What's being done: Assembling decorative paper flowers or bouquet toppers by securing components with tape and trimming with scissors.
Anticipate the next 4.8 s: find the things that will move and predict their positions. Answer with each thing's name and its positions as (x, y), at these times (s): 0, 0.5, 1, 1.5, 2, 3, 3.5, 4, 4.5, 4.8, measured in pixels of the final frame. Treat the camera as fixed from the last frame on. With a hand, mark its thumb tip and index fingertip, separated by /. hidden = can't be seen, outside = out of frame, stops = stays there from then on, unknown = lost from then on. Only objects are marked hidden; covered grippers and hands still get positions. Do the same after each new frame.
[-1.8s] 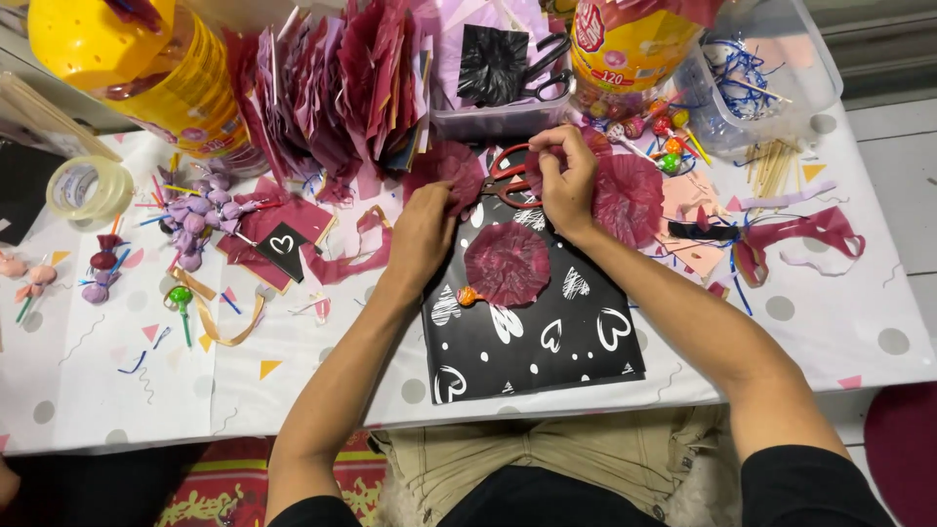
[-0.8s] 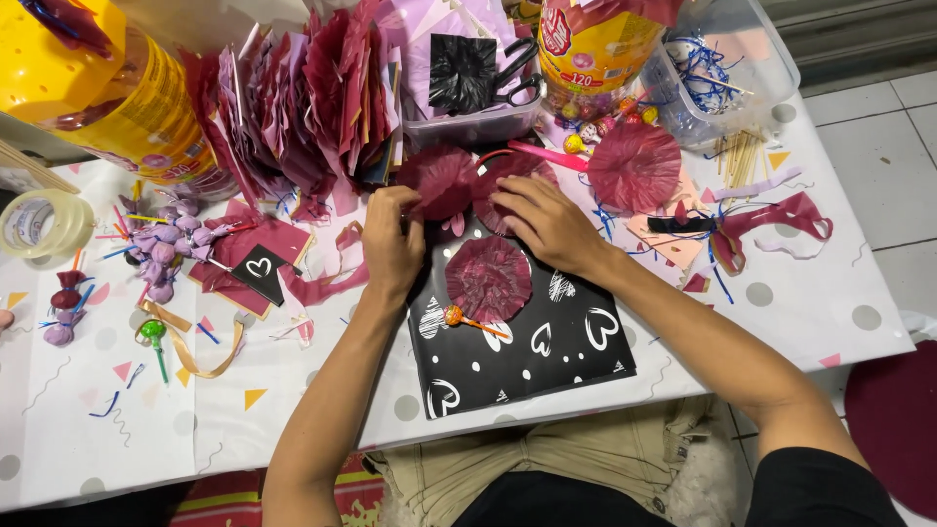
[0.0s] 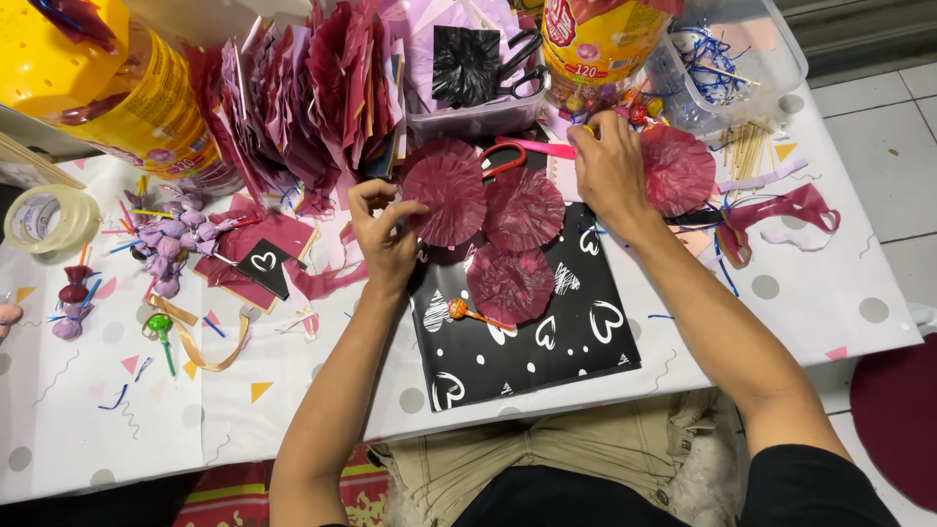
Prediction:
maroon crinkled paper circle: (444, 199) (444, 172) (459, 161) (481, 157) (494, 171) (465, 167) (462, 167) (475, 175) stops
yellow lollipop: hidden (579, 139) (518, 161) (491, 167) (492, 168) (493, 170) (489, 173) (499, 178) (510, 183) (505, 185)
left hand: (415, 197)/(422, 206) (410, 201)/(428, 181) (447, 168)/(402, 143) (430, 165)/(474, 162) (490, 179)/(481, 149) (467, 170)/(450, 143) (468, 170)/(443, 141) (484, 183)/(439, 137) (481, 179)/(466, 144) (475, 182)/(454, 139)
right hand: (579, 148)/(573, 136) (594, 128)/(587, 109) (519, 158)/(516, 130) (484, 175)/(487, 152) (501, 172)/(499, 167) (499, 176)/(492, 170) (500, 169)/(487, 174) (488, 181)/(486, 183) (490, 182)/(496, 195) (487, 182)/(493, 196)

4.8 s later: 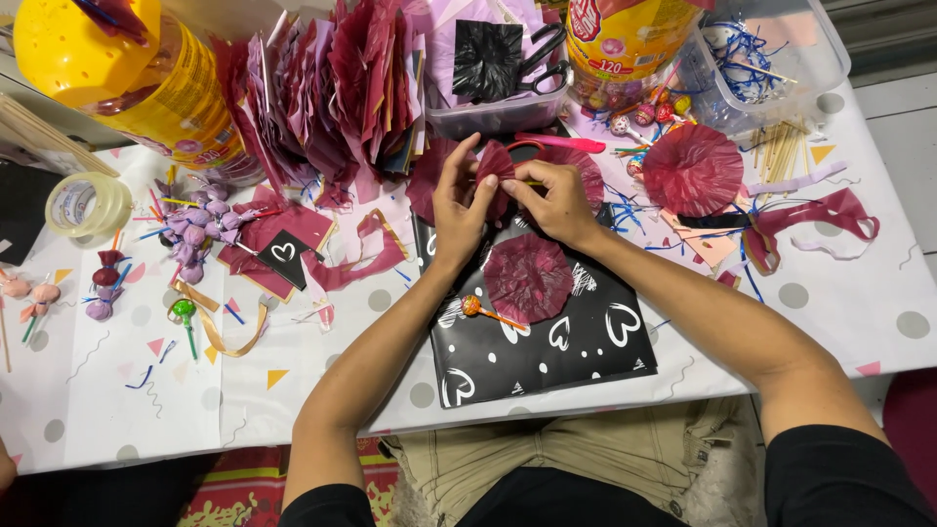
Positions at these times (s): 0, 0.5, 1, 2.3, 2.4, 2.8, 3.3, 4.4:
maroon crinkled paper circle: (493, 173) (505, 164) (505, 163) (532, 130) (528, 132) (549, 126) (523, 150) (504, 161)
maroon crinkled paper circle: (577, 176) (577, 176) (577, 176) (546, 208) (543, 205) (470, 154) (478, 148) (478, 148)
left hand: (490, 178)/(470, 134) (503, 176)/(499, 161) (501, 177)/(499, 164) (518, 227)/(547, 191) (524, 213)/(544, 196) (484, 183)/(499, 174) (492, 191)/(496, 161) (499, 181)/(492, 157)
right hand: (502, 178)/(507, 192) (511, 173)/(516, 185) (506, 177)/(510, 179) (543, 136)/(538, 146) (539, 141)/(535, 152) (561, 127)/(553, 137) (530, 155)/(528, 163) (504, 175)/(509, 185)

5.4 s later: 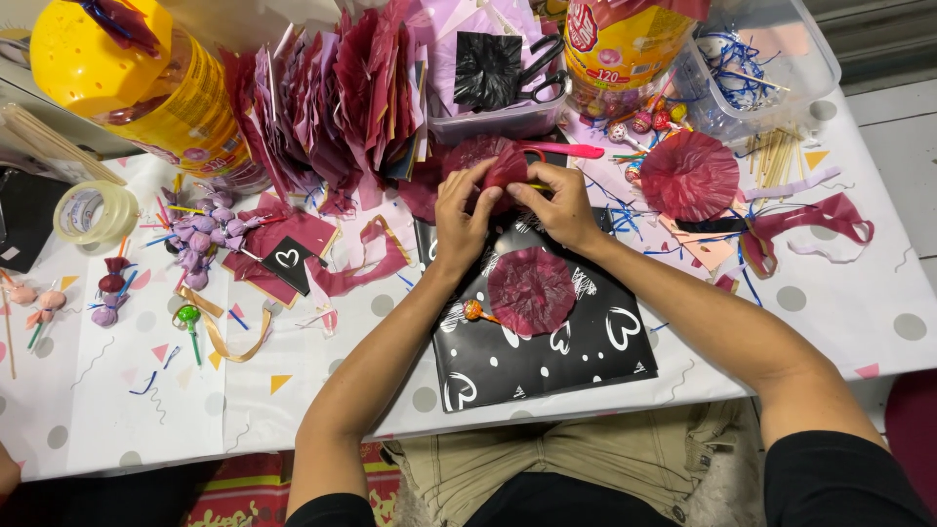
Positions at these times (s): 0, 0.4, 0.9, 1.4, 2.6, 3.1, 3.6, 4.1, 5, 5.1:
maroon crinkled paper circle: (505, 170) (512, 169) (499, 197) (496, 202) (453, 158) (485, 165) (498, 172) (504, 171) (489, 168) (485, 168)
yellow lollipop: (533, 186) (530, 188) (527, 190) (523, 194) (547, 132) (515, 169) hidden hidden (539, 193) (540, 193)
left hand: (498, 187)/(493, 158) (487, 177)/(502, 154) (519, 204)/(509, 184) (520, 204)/(506, 192) (452, 175)/(433, 151) (488, 178)/(446, 141) (488, 181)/(464, 154) (494, 182)/(486, 143) (462, 169)/(451, 161) (464, 169)/(457, 158)
right hand: (506, 184)/(511, 194) (517, 175)/(520, 183) (503, 201)/(511, 205) (502, 203)/(507, 207) (559, 135)/(555, 138) (523, 160)/(524, 146) (515, 179)/(518, 181) (520, 171)/(519, 175) (549, 177)/(541, 175) (552, 181)/(549, 178)

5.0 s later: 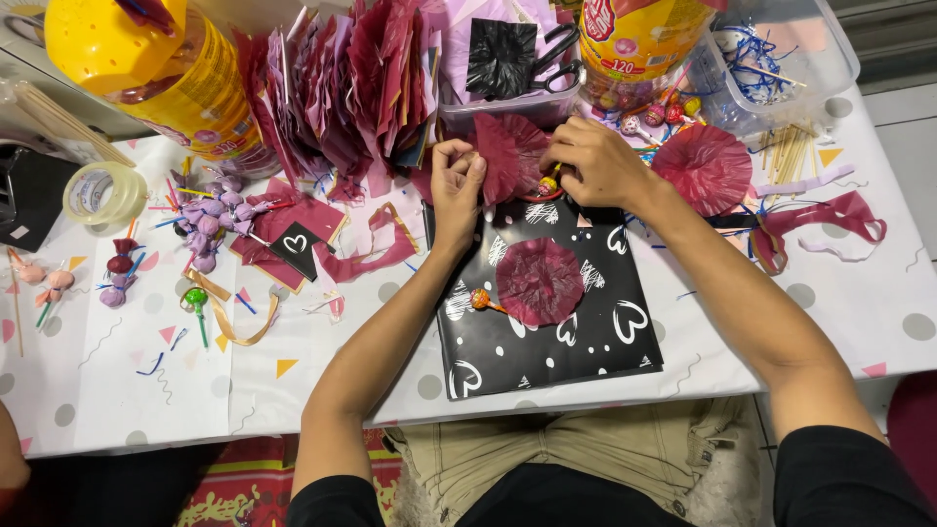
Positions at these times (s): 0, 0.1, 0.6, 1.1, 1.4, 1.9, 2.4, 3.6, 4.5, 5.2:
maroon crinkled paper circle: (499, 157) (495, 158) (491, 150) (495, 167) (515, 171) (568, 153) (582, 148) stops
maroon crinkled paper circle: (524, 149) (524, 149) (524, 149) (524, 149) (524, 149) (506, 166) (507, 161) (502, 165) (507, 167) (520, 160)
yellow lollipop: (549, 183) (550, 184) (539, 179) (575, 104) (561, 140) (613, 113) (595, 100) (533, 172) (539, 170) hidden
left hand: (472, 158)/(461, 150) (474, 158)/(467, 147) (475, 157)/(455, 136) (472, 170)/(467, 162) (489, 171)/(488, 164) (477, 163)/(485, 154) (467, 156)/(459, 128) (504, 171)/(488, 139) (514, 174)/(496, 135) (516, 176)/(493, 122)
right hand: (560, 167)/(552, 165) (562, 172)/(559, 168) (548, 177)/(551, 167) (580, 121)/(573, 98) (533, 160)/(529, 156) (582, 117)/(588, 119) (589, 114)/(580, 108) (526, 172)/(514, 160) (518, 169)/(523, 165) (510, 172)/(518, 180)

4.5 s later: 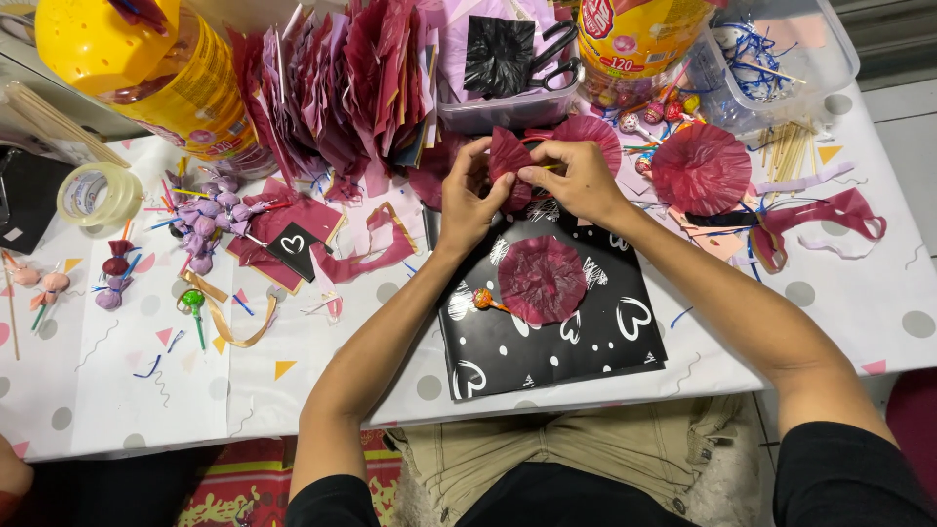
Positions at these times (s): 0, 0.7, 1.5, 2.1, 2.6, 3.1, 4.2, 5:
maroon crinkled paper circle: (509, 167) (520, 161) (523, 147) (516, 165) (519, 160) (504, 193) (532, 169) (528, 156)
yellow lollipop: (539, 168) hidden hidden hidden hidden (510, 192) hidden (527, 154)
left hand: (514, 173)/(495, 134) (516, 175)/(493, 120) (493, 166)/(498, 158) (512, 183)/(513, 149) (531, 186)/(527, 172) (556, 184)/(544, 196) (528, 174)/(523, 132) (518, 159)/(515, 158)
right hand: (518, 168)/(523, 163) (510, 171)/(518, 179) (534, 144)/(531, 141) (525, 174)/(513, 155) (522, 180)/(518, 168) (507, 192)/(524, 209) (521, 175)/(520, 166) (520, 167)/(517, 140)

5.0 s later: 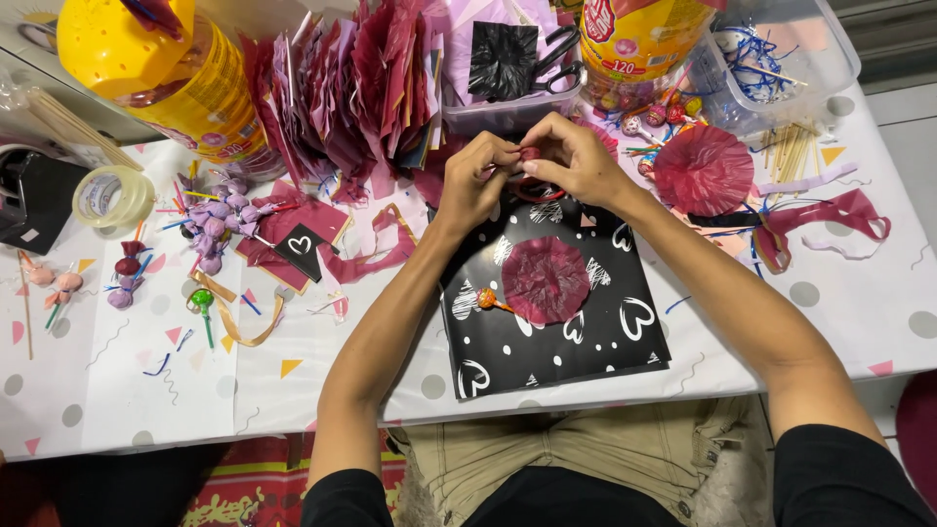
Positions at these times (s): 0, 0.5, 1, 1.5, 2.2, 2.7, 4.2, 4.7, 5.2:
maroon crinkled paper circle: (530, 155) (529, 155) (535, 145) (532, 140) (489, 126) (490, 131) (510, 144) (502, 141) (478, 119)
yellow lollipop: (530, 157) (532, 152) (535, 148) (533, 144) (489, 140) (491, 144) (510, 151) (502, 149) (478, 126)
left hand: (522, 161)/(519, 161) (530, 159)/(529, 154) (531, 157)/(524, 150) (524, 149)/(521, 157) (491, 136)/(497, 152) (491, 143)/(508, 154) (508, 158)/(515, 170) (503, 156)/(510, 166) (482, 134)/(495, 133)
right hand: (523, 170)/(521, 143) (530, 142)/(532, 139) (532, 145)/(537, 137) (532, 148)/(525, 127) (619, 83)/(626, 108) (623, 139)/(617, 123) (755, 35)/(766, 25) (796, 2)/outside outside

